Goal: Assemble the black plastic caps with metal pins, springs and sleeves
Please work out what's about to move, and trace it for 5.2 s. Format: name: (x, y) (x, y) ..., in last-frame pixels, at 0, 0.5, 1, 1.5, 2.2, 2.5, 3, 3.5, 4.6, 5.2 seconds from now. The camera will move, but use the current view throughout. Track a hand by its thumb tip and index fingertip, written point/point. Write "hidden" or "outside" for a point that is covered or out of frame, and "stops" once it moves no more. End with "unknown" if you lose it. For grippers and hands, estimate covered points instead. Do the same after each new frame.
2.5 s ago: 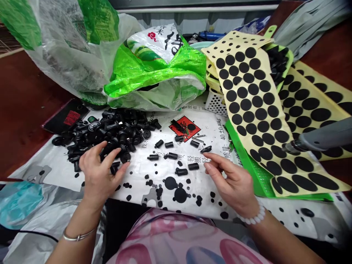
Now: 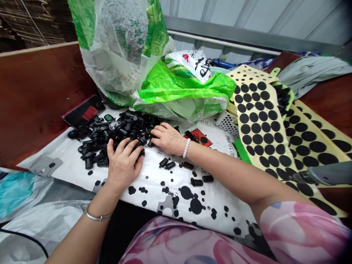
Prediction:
black round cap with metal pin: (219, 163) (219, 163) (219, 163) (219, 163) (219, 163) (219, 163) (219, 163) (219, 163) (219, 168) (203, 183)
black plastic sleeve: hidden hidden hidden hidden hidden hidden hidden (177, 148) (175, 180) (183, 185)
left hand: (142, 155)/(144, 148) (142, 157)/(143, 150) (143, 157)/(144, 149) (142, 156)/(144, 148) (167, 143)/(167, 139) (167, 144)/(167, 138) (179, 149)/(175, 146) (179, 151)/(177, 146) (182, 183)/(177, 174) (189, 191)/(184, 180)
right hand: (155, 142)/(154, 142) (180, 126)/(175, 126) (167, 142)/(168, 143) (179, 133)/(173, 132) (199, 128)/(195, 127) (183, 131)/(180, 129) (185, 130)/(182, 129) (230, 158)/(228, 152) (221, 176)/(216, 165) (202, 194)/(198, 181)

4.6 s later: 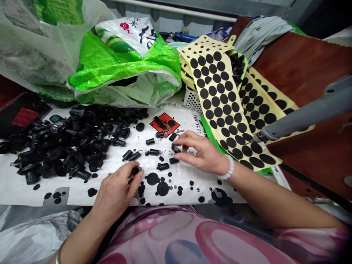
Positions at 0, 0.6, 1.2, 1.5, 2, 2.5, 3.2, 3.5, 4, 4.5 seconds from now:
black round cap with metal pin: (176, 149) (154, 168) (154, 168) (150, 170) (151, 179) (151, 178) (154, 177) (152, 176) (154, 176) (155, 177)
black plastic sleeve: (135, 171) (141, 174) (140, 172) (141, 173) (142, 179) (144, 179) (146, 179) stops
left hand: (141, 172)/(138, 164) (147, 178)/(143, 169) (140, 173)/(138, 165) (138, 173)/(141, 167) (147, 181)/(148, 173) (142, 183)/(146, 172) (147, 183)/(152, 175) (145, 183)/(149, 173) (148, 184)/(153, 176) (147, 185)/(154, 175)
right hand: (176, 156)/(172, 146) (148, 180)/(150, 167) (146, 175)/(153, 168) (140, 178)/(149, 171) (154, 187)/(143, 173) (146, 190)/(147, 172) (152, 193)/(147, 170) (141, 193)/(160, 180) (149, 201)/(157, 174) (148, 192)/(156, 181)

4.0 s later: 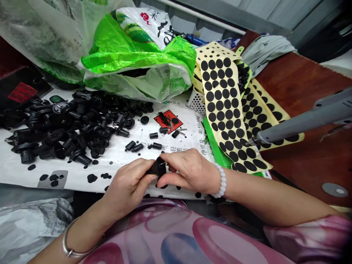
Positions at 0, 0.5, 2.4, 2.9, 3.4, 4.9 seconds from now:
black round cap with metal pin: (161, 167) (160, 168) (66, 101) hidden hidden hidden
black plastic sleeve: (153, 169) (153, 170) (57, 107) hidden hidden hidden
left hand: (153, 173)/(159, 167) (152, 175)/(159, 166) (65, 105)/(55, 96) unknown
right hand: (158, 187)/(163, 165) (155, 180)/(161, 172) unknown

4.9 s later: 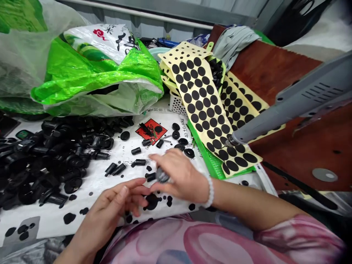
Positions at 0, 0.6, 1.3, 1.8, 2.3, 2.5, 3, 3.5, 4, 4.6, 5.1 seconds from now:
black round slotted cap: (162, 175) (123, 194) (130, 190) (132, 193) (128, 195) (125, 196) (119, 198) (123, 198) (120, 196) (115, 199) (122, 204)
flat metal pin: hidden hidden (150, 150) (139, 188) (132, 198) (131, 200) (126, 203) (128, 201) (127, 198) (123, 200) (123, 209)
left hand: (128, 186)/(140, 183) (116, 195)/(124, 180) (125, 193)/(133, 178) (127, 197)/(135, 181) (124, 200)/(129, 181) (121, 204)/(124, 183) (119, 206)/(118, 185) (121, 205)/(121, 185) (119, 203)/(119, 183) (107, 203)/(118, 184) (116, 207)/(126, 191)
right hand: (148, 186)/(149, 159) (164, 139)/(162, 141) (153, 155)/(152, 153) (146, 183)/(144, 179) (141, 196)/(140, 200) (140, 200)/(143, 205) (131, 205)/(142, 202) (134, 200)/(143, 200) (135, 197)/(142, 197) (135, 197)/(139, 202) (125, 230)/(134, 223)

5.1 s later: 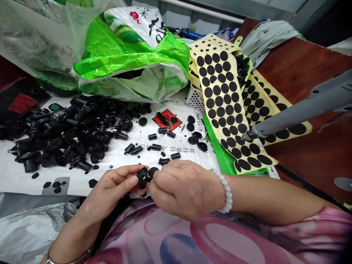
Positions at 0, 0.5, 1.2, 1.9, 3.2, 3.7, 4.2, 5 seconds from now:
black round slotted cap: (142, 177) (146, 177) (145, 174) (142, 179) (144, 183) (142, 186) (147, 185) (143, 181)
left hand: (138, 178)/(145, 167) (143, 179)/(149, 168) (141, 178)/(147, 164) (142, 187)/(141, 166) (138, 184)/(148, 170) (136, 187)/(145, 171) (143, 189)/(148, 175) (138, 185)/(142, 169)
right hand: (153, 193)/(156, 192) (150, 183)/(151, 184) (155, 172)/(147, 170) (147, 182)/(146, 185) (148, 175)/(148, 174) (149, 188)/(143, 185) (151, 188)/(150, 186) (141, 200)/(138, 174)

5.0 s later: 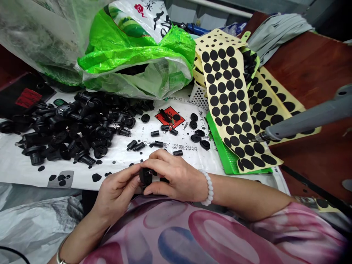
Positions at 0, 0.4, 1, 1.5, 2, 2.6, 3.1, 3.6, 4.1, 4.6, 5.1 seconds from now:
black round slotted cap: (146, 176) (145, 176) (136, 170) (140, 176) (145, 177) (141, 176) (143, 175) (151, 179) (160, 170) (180, 152) (179, 148)
flat metal pin: (150, 173) (145, 171) (137, 168) (140, 174) (148, 176) (144, 174) (146, 173) (154, 178) (161, 167) (182, 149) (182, 145)
black plastic sleeve: (139, 147) (139, 147) (139, 147) (139, 147) (139, 147) (139, 147) (139, 147) (139, 147) (139, 147) (141, 145) (152, 150)
left hand: (140, 180)/(144, 165) (139, 175)/(148, 171) (142, 172)/(144, 173) (141, 176)/(146, 180) (139, 176)/(147, 177) (136, 174)/(143, 176) (141, 175)/(150, 172) (149, 178)/(158, 175) (149, 173)/(157, 162) (140, 149)/(140, 142) (154, 155)/(154, 146)
right hand: (144, 195)/(141, 169) (140, 194)/(141, 168) (131, 196)/(132, 156) (135, 195)/(134, 171) (145, 188)/(141, 170) (138, 194)/(134, 166) (147, 179)/(144, 171) (156, 178)/(154, 180) (167, 167)/(160, 168) (185, 151)/(180, 152) (185, 147)/(181, 147)

